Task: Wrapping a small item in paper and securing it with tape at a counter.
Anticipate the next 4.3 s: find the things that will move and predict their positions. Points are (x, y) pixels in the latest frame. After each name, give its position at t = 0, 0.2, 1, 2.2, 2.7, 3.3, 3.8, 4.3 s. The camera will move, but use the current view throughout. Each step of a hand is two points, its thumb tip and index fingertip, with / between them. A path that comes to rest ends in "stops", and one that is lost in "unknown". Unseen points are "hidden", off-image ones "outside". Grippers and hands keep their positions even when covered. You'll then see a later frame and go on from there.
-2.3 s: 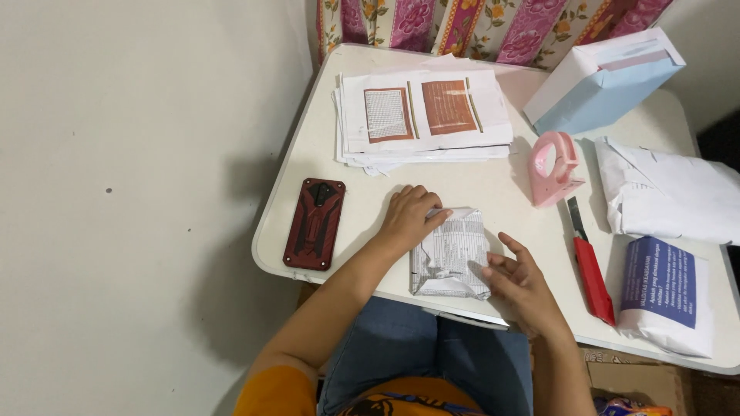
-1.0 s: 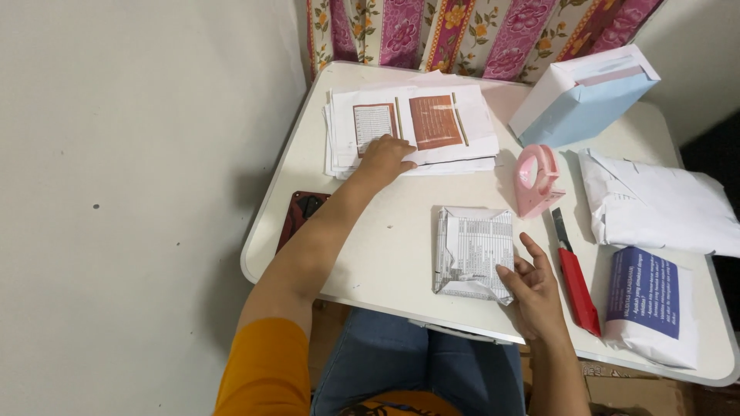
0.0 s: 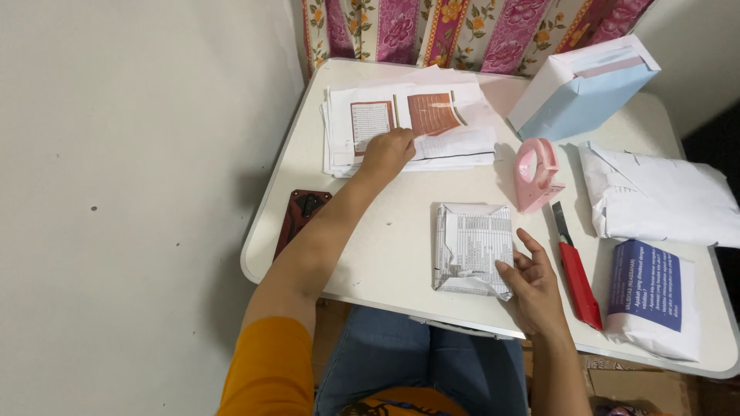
small packet wrapped in gray printed paper: (472, 250) (471, 250) (593, 236) (633, 247) (465, 259) (437, 253) (429, 260) (429, 258)
white paper sheet with brown printed panels: (409, 116) (416, 106) (438, 231) (434, 264) (419, 252) (423, 262) (428, 261) (430, 261)
left hand: (412, 145)/(409, 146) (405, 125)/(406, 120) (396, 258)/(396, 269) (378, 260)/(396, 256) (374, 235)/(387, 234) (405, 357)/(407, 313) (389, 335)/(407, 318) (412, 300)/(415, 271)
right hand: (500, 268)/(520, 232) (498, 268)/(519, 230) (585, 274)/(629, 271) (633, 286)/(681, 284) (499, 285)/(491, 284) (462, 278)/(446, 280) (441, 299)/(424, 289) (451, 292)/(446, 270)

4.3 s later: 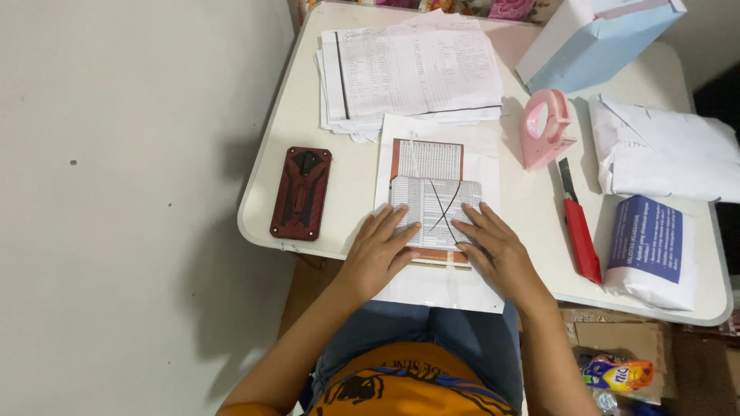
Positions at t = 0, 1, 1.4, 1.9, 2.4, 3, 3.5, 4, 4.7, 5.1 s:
small packet wrapped in gray printed paper: (435, 213) (434, 197) (431, 195) (434, 194) (433, 180) (431, 163) (438, 165) stops
white paper sheet with brown printed panels: (439, 213) (436, 209) (435, 208) (436, 207) (442, 192) (441, 188) (440, 185) (440, 183) (443, 188) (448, 185)
left hand: (417, 254)/(420, 225) (409, 242)/(413, 208) (430, 236)/(436, 215) (443, 235)/(454, 223) (392, 147)/(434, 174) (387, 213)/(372, 174) (474, 262)/(464, 214) (476, 259)/(465, 215) (474, 259)/(467, 219) (469, 251)/(473, 220)
right hand: (458, 245)/(453, 224) (458, 230)/(453, 206) (435, 320)/(435, 269) (470, 273)/(460, 263) (455, 186)/(462, 186) (453, 189)/(463, 183) (452, 183)/(460, 173) (489, 186)/(490, 154) (503, 245)/(520, 175) (466, 147)/(465, 140)

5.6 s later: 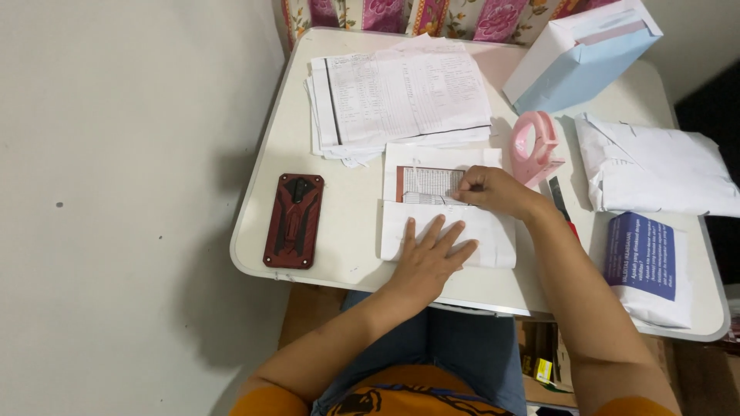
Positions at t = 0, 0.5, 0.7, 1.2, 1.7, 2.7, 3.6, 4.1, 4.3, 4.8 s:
white paper sheet with brown printed panels: (446, 211) (447, 210) (446, 209) (446, 209) (447, 225) (450, 231) (451, 232) (449, 234) (450, 233) (440, 240)
left hand: (458, 266)/(473, 245) (473, 278)/(474, 244) (473, 278)/(473, 243) (473, 278)/(473, 243) (469, 268)/(466, 249) (458, 260)/(460, 239) (457, 259)/(465, 245) (410, 241)/(381, 203) (399, 240)/(384, 203) (381, 252)/(391, 244)
right hand: (455, 198)/(459, 201) (444, 162)/(446, 140) (449, 164)/(451, 149) (455, 158)/(459, 145) (471, 236)/(458, 228) (526, 239)/(522, 227) (507, 235)/(515, 207) (466, 247)/(460, 233) (467, 246)/(461, 233) (459, 257)/(451, 244)

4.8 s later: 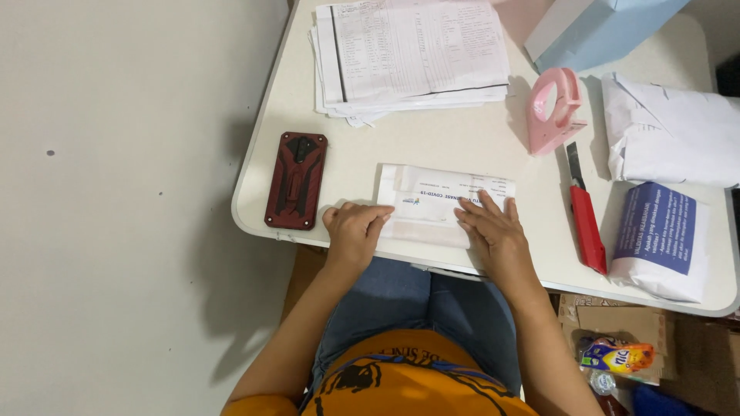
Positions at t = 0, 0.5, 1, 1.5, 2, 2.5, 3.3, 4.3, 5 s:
left hand: (383, 217)/(393, 209) (448, 243)/(449, 234) (462, 262)/(452, 233) (445, 239)/(451, 234) (458, 228)/(450, 229) (468, 258)/(464, 232) (440, 230)/(457, 209) (445, 237)/(466, 222) (450, 231)/(452, 219)
right hand: (462, 224)/(455, 211) (459, 231)/(457, 211) (470, 234)/(460, 216) (474, 237)/(465, 219) (462, 246)/(467, 213) (464, 217)/(460, 209) (471, 229)/(459, 213) (516, 218)/(533, 192) (458, 242)/(455, 216)

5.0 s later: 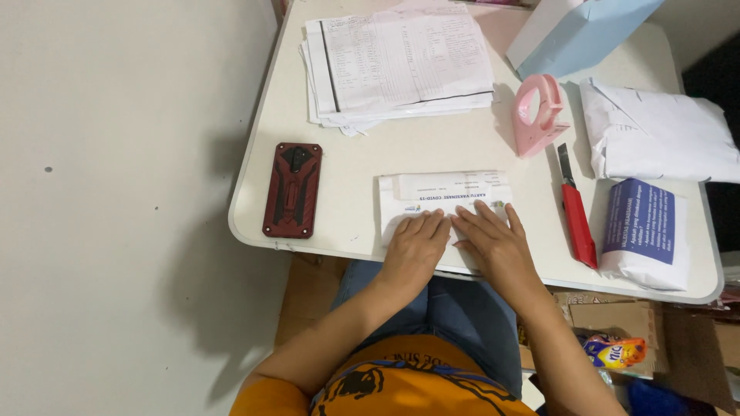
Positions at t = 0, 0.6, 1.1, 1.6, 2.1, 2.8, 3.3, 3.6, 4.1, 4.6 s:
white paper sheet with brown printed panels: (446, 209) (420, 185) (425, 192) (427, 193) (428, 192) (428, 189) (427, 191) (429, 190) (430, 198) (430, 200)
left hand: (450, 233)/(451, 221) (473, 265)/(453, 217) (431, 220)/(434, 208) (423, 208)/(428, 208) (423, 213)/(429, 209) (417, 238)/(431, 209) (412, 223)/(430, 214) (414, 238)/(433, 215) (435, 252)/(449, 220) (431, 258)/(449, 218)
right hand: (458, 243)/(454, 217) (459, 202)/(437, 188) (462, 204)/(438, 190) (499, 177)/(487, 162) (440, 248)/(430, 232) (435, 247)/(428, 243) (434, 251)/(427, 247) (428, 250)/(426, 246) (445, 248)/(447, 246) (439, 246)/(449, 240)

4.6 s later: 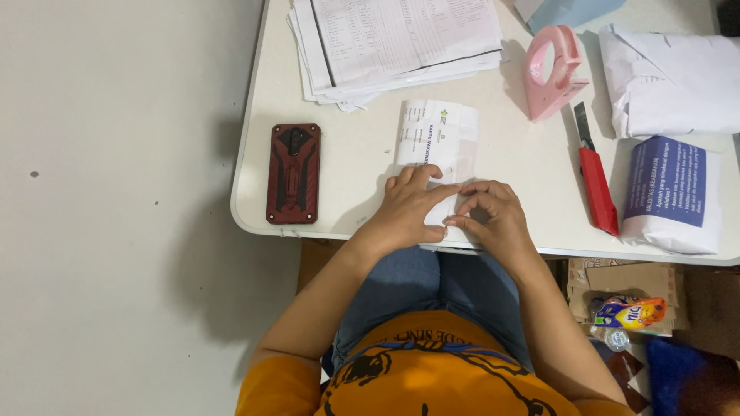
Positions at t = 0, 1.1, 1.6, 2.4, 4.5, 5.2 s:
left hand: (440, 233)/(458, 191) (441, 226)/(455, 201) (441, 218)/(459, 200) stops

